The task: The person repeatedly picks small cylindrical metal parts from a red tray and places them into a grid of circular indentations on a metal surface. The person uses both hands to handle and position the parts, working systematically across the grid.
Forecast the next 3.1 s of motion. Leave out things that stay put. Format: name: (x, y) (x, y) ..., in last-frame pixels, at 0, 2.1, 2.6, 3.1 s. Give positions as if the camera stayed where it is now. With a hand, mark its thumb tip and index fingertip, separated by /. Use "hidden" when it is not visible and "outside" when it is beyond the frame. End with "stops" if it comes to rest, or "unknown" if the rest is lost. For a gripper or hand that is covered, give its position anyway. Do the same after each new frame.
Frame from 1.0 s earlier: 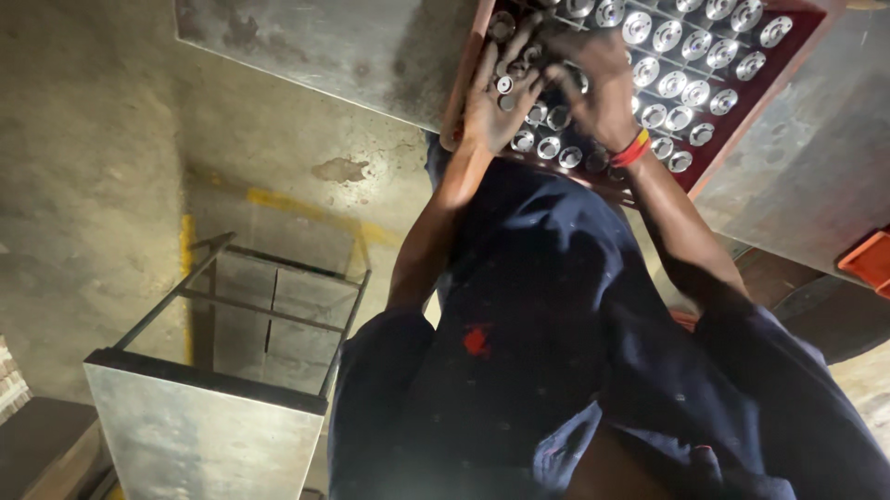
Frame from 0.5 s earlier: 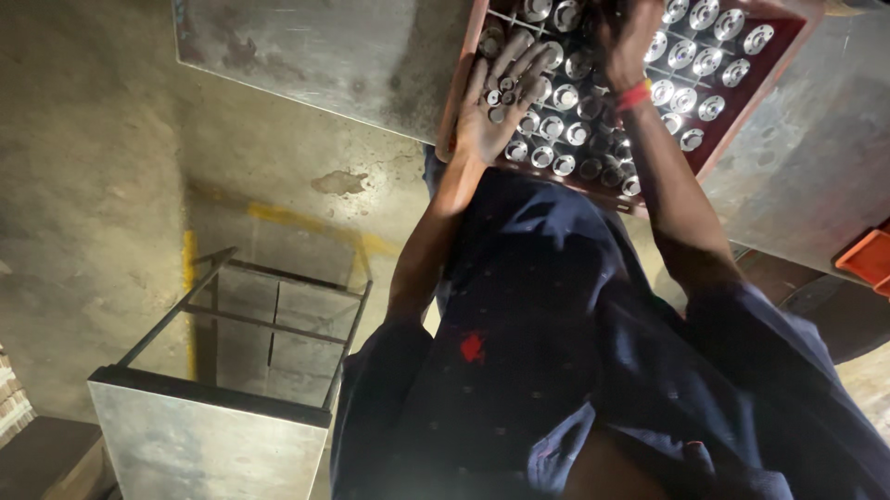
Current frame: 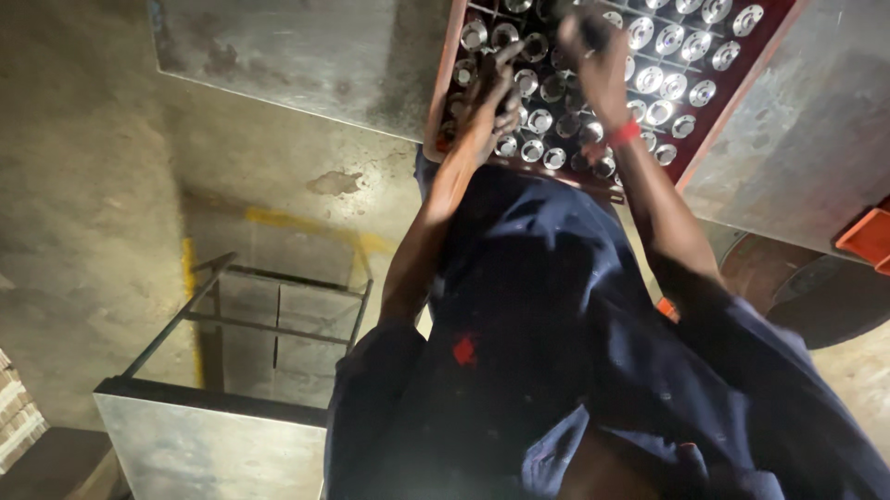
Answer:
left hand: (509, 70)/(523, 47) (518, 63)/(539, 76) (496, 67)/(504, 73) (520, 83)/(528, 59)
right hand: (556, 15)/outside (548, 52)/(561, 49) unknown

